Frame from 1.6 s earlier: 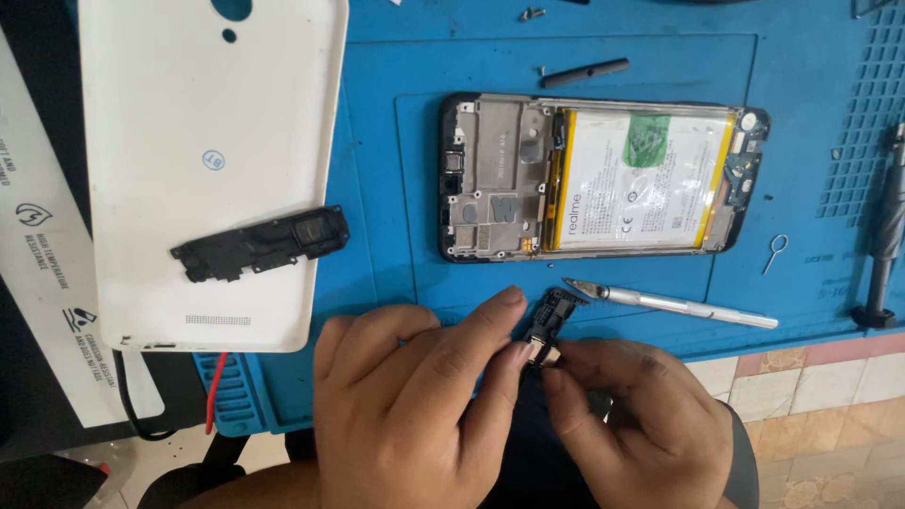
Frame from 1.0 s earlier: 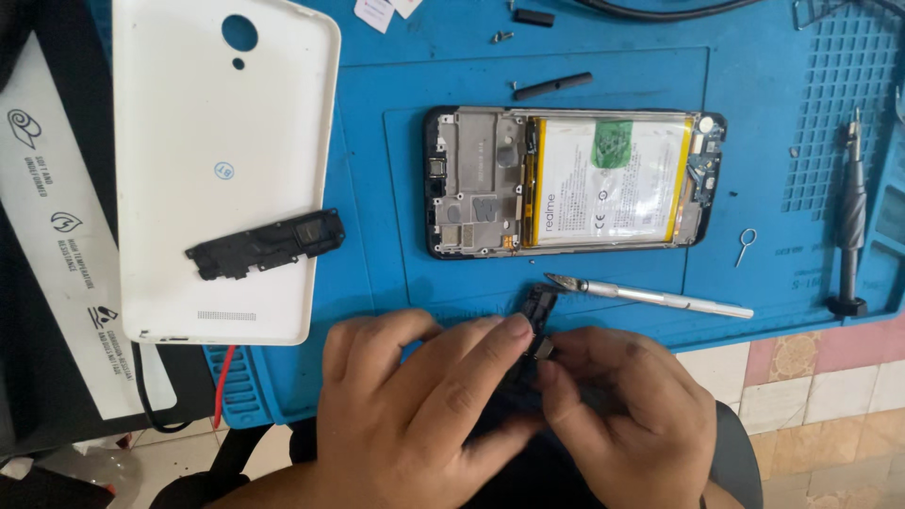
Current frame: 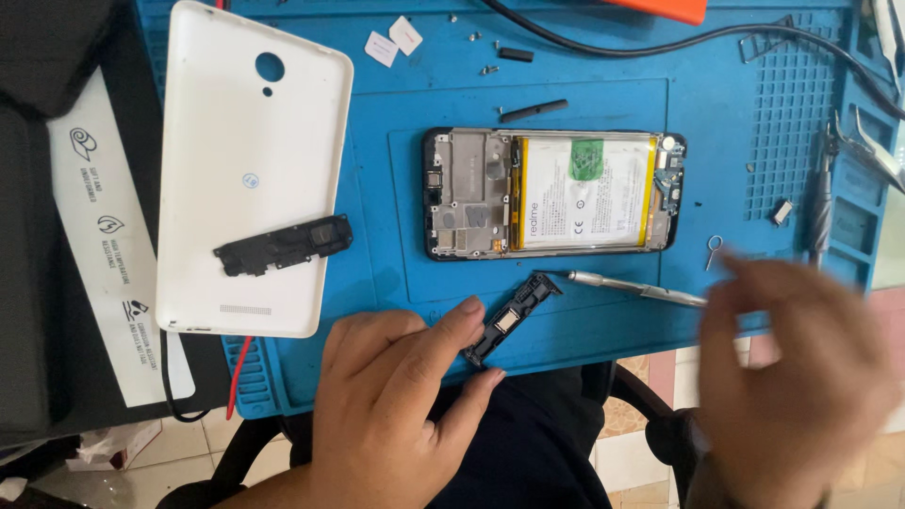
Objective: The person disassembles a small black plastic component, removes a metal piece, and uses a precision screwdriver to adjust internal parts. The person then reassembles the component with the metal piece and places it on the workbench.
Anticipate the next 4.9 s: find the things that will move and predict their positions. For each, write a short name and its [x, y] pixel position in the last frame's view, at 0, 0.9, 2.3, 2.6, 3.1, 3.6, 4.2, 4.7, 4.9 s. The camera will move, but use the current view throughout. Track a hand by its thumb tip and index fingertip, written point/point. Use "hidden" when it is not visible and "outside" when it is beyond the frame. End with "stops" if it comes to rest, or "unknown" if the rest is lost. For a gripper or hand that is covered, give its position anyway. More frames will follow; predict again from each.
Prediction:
small rectangular metal speaker: [506, 321] [507, 314] [503, 325] [523, 331] [643, 378] [633, 398] [625, 419] [632, 427] [604, 375]
left hand: [493, 379]/[472, 299] [491, 370]/[478, 297] [491, 369]/[478, 299] [487, 371]/[475, 303] [493, 374]/[478, 306] [487, 377]/[472, 310] [477, 382]/[462, 308] [479, 382]/[465, 313] [485, 379]/[472, 319]
right hand: [717, 304]/[719, 281] [495, 387]/[505, 326] [502, 343]/[526, 310] [520, 347]/[550, 320] [664, 383]/[658, 360] [649, 410]/[654, 394] [636, 437]/[656, 408] [643, 437]/[656, 411] [621, 384]/[623, 364]

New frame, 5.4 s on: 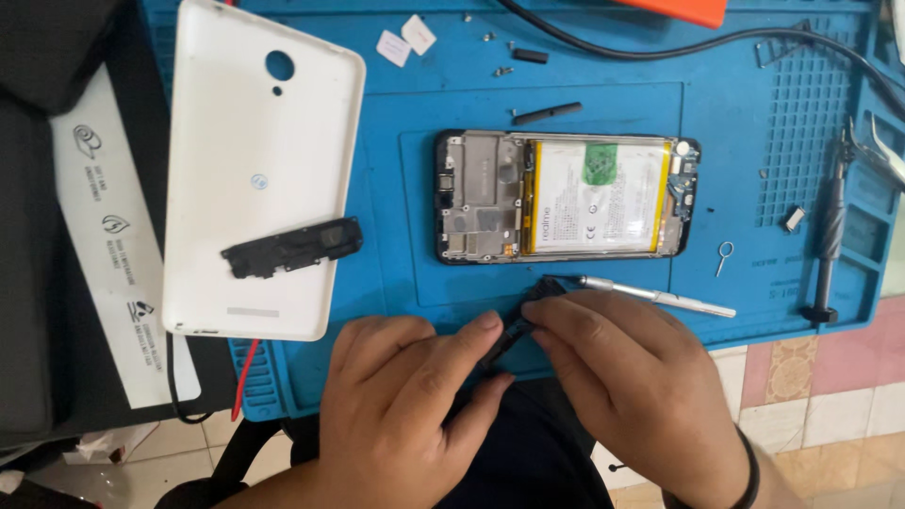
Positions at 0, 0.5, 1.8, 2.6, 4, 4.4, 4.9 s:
black plastic speaker housing with slot: [513, 327] [513, 321] [504, 321] [500, 332] [490, 336] [496, 330] [505, 324]
small rectangular metal speaker: hidden hidden [583, 336] [554, 335] [497, 336] [502, 334] [508, 331]
left hand: [505, 381]/[492, 311] [508, 382]/[494, 308] [479, 366]/[481, 305] [471, 370]/[470, 288] [467, 358]/[475, 299] [467, 367]/[470, 306] [478, 375]/[495, 333]
right hand: [544, 336]/[538, 306] [539, 339]/[529, 315] [602, 349]/[612, 329] [575, 346]/[585, 329] [524, 339]/[517, 322] [520, 346]/[502, 323] [526, 351]/[532, 329]

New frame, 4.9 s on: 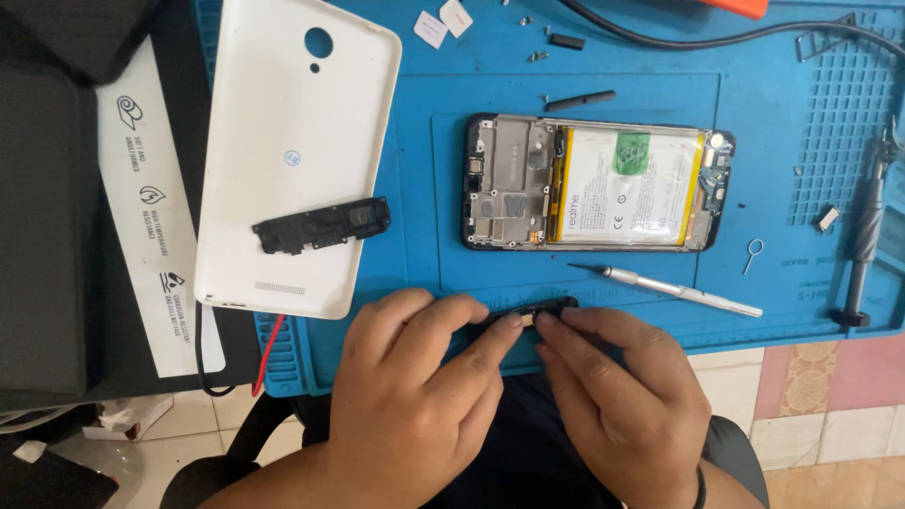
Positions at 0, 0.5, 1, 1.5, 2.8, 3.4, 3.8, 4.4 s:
black plastic speaker housing with slot: [523, 314] [525, 312] [525, 311] [525, 310] [527, 313] [510, 318] [470, 302] [472, 303]
small rectangular metal speaker: [526, 321] [531, 318] [527, 319] [522, 318] [562, 349] [770, 241] [787, 245] [787, 245]
left hand: [493, 364]/[513, 321] [496, 362]/[520, 318] [497, 365]/[514, 320] [497, 359]/[510, 319] [494, 342]/[495, 309] [478, 340]/[472, 308] [437, 319]/[425, 292] [439, 323]/[430, 293]
right hand: [543, 343]/[551, 320] [539, 345]/[549, 319] [538, 347]/[549, 325] [538, 347]/[542, 318] [562, 367]/[599, 355] [777, 253]/[793, 243] outside outside

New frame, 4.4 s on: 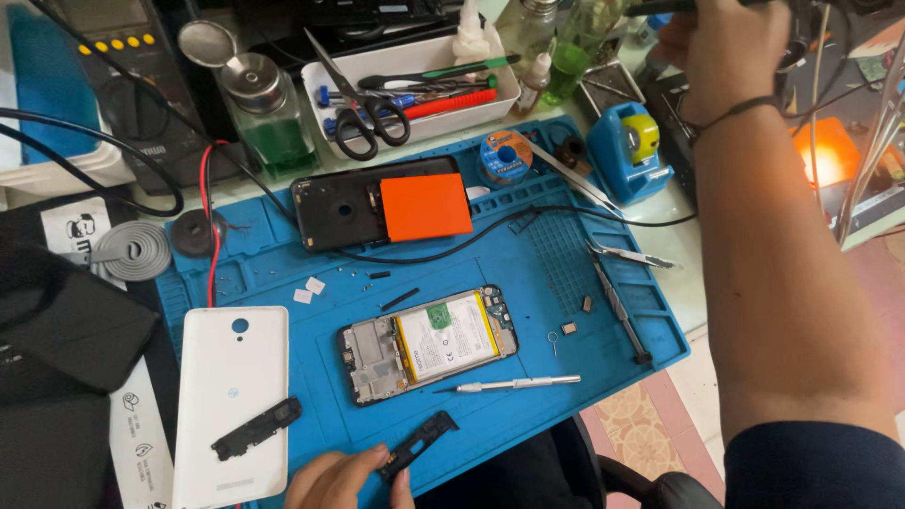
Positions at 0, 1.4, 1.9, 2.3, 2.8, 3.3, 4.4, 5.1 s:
black plastic speaker housing with slot: [414, 444] [417, 450] [424, 434] [421, 424] stops
dark-handled soldering iron: [682, 6] [710, 288] [606, 441] [565, 443] stops
left hand: [395, 472]/[375, 447] [404, 473]/[383, 451] [418, 467]/[398, 437] [417, 457]/[395, 428] stops
right hand: outside [761, 286]/[733, 294] [591, 445]/[592, 423] [549, 434]/[558, 416] [552, 427]/[564, 419] [552, 428]/[560, 420] stops

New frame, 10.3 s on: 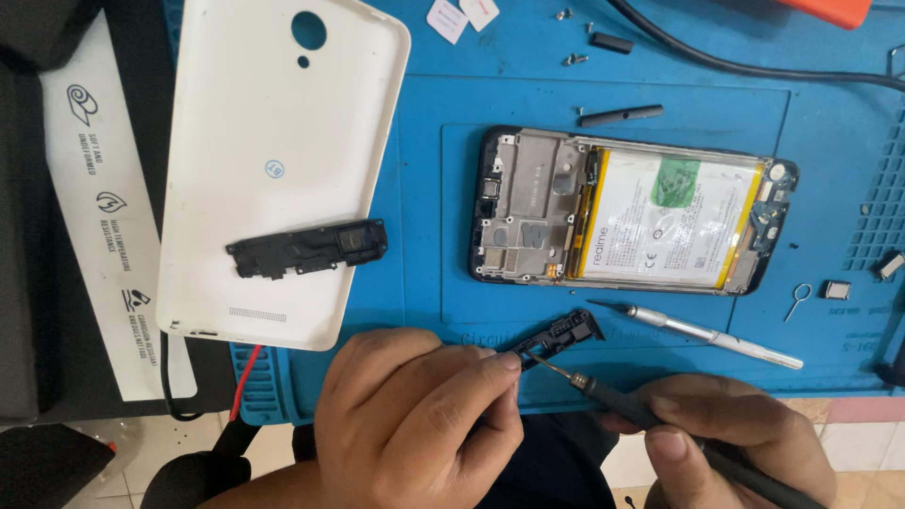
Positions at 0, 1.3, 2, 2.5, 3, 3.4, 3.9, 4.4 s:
dark-handled soldering iron: [684, 437] [678, 436] [702, 440] [695, 435] [689, 433] [697, 437] [689, 436] [687, 435]
right hand: [666, 413]/[678, 407] [656, 408]/[670, 405] [692, 412]/[701, 404] [686, 409]/[695, 405] [673, 407]/[685, 402] [682, 409]/[692, 408] [674, 406]/[687, 403] [670, 405]/[684, 401]

